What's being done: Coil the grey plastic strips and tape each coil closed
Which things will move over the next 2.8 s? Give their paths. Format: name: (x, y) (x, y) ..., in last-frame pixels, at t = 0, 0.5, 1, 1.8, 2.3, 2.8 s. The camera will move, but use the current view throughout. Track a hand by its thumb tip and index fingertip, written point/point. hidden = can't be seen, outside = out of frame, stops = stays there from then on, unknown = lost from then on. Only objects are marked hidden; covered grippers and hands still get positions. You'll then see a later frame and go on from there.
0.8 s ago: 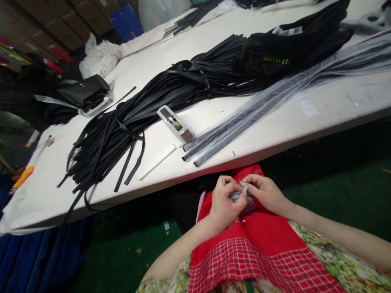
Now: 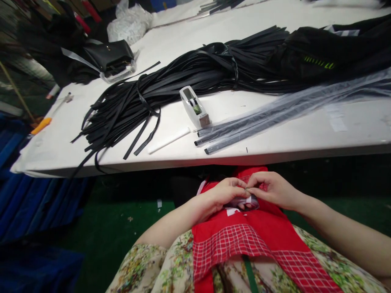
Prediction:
grey plastic strip: (246, 201) (237, 183) (213, 170) (212, 164) (212, 157) (213, 159)
small white paper band: (248, 198) (237, 180) (211, 173) (211, 165) (212, 159) (212, 160)
left hand: (251, 198)/(250, 193) (239, 180)/(237, 174) (217, 174)/(213, 167) (216, 167)/(211, 161) (214, 164)/(212, 153) (214, 162)/(212, 157)
right hand: (248, 190)/(248, 194) (248, 185)/(234, 177) (211, 108)/(210, 112) (206, 130)/(211, 134) (215, 161)/(220, 167) (214, 167)/(223, 173)

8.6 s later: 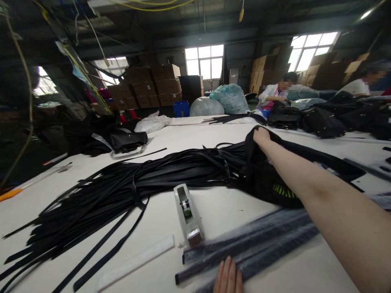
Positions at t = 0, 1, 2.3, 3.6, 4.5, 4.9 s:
grey plastic strip: (287, 246) (287, 246) outside outside outside outside
black bag with green lettering: (287, 173) (295, 177) (307, 186) stops
left hand: (235, 276)/(241, 271) outside/(244, 274) outside (250, 286)/(257, 273) outside outside
right hand: (248, 129)/(252, 126) (259, 189)/(262, 184) outside/(263, 288) outside outside outside

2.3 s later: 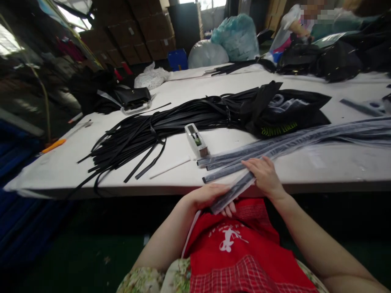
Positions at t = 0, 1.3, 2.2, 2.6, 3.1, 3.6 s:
grey plastic strip: (247, 181) (276, 210) (272, 219) (244, 190) (269, 186) (266, 191)
left hand: (231, 188)/(235, 202) (233, 152)/(238, 151) (252, 189)/(247, 212) (249, 167)/(255, 176) (253, 182)/(258, 206) (258, 192)/(248, 196)
right hand: (255, 173)/(241, 164) (265, 210)/(257, 215) (295, 254)/(292, 242) (244, 202)/(235, 207) (265, 189)/(260, 173) (273, 197)/(266, 208)

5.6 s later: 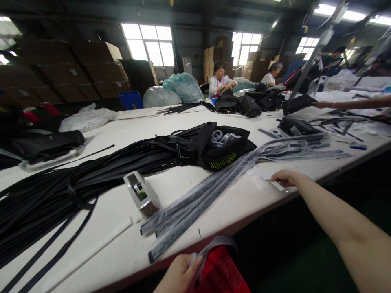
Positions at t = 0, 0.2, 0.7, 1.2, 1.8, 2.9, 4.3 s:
grey plastic strip: (211, 246) (212, 254) (192, 273) (208, 265) (189, 253) (190, 262) outside
left hand: (205, 254)/(201, 284) (205, 263)/outside (182, 252)/(193, 290) (203, 255)/(201, 258) (172, 230)/(196, 238) (172, 239)/(194, 257) (215, 286)/outside
right hand: (268, 175)/(270, 177) (260, 186)/(265, 187) (206, 279)/(196, 256) (220, 262)/(216, 276) outside (196, 259)/(190, 269) (256, 189)/(253, 181)

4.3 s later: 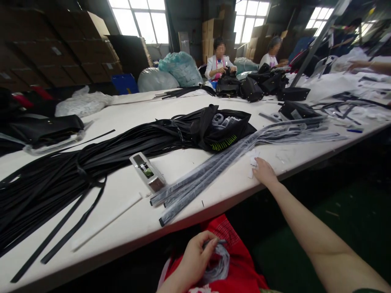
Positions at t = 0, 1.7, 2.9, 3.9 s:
grey plastic strip: (217, 262) (214, 264) (213, 266) (185, 246)
small white paper band: (254, 163) hidden (211, 249) (186, 243)
left hand: (217, 239)/(218, 248) (211, 236)/(221, 243) (210, 256)/(207, 255) (188, 248)/(188, 238)
right hand: (254, 168)/(252, 161) (229, 268)/(223, 269) (211, 247)/(213, 255) (192, 219)/(182, 213)

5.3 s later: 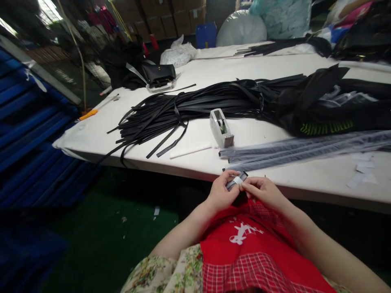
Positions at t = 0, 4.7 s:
right hand: (241, 186)/(243, 193) (250, 103)/(248, 102)

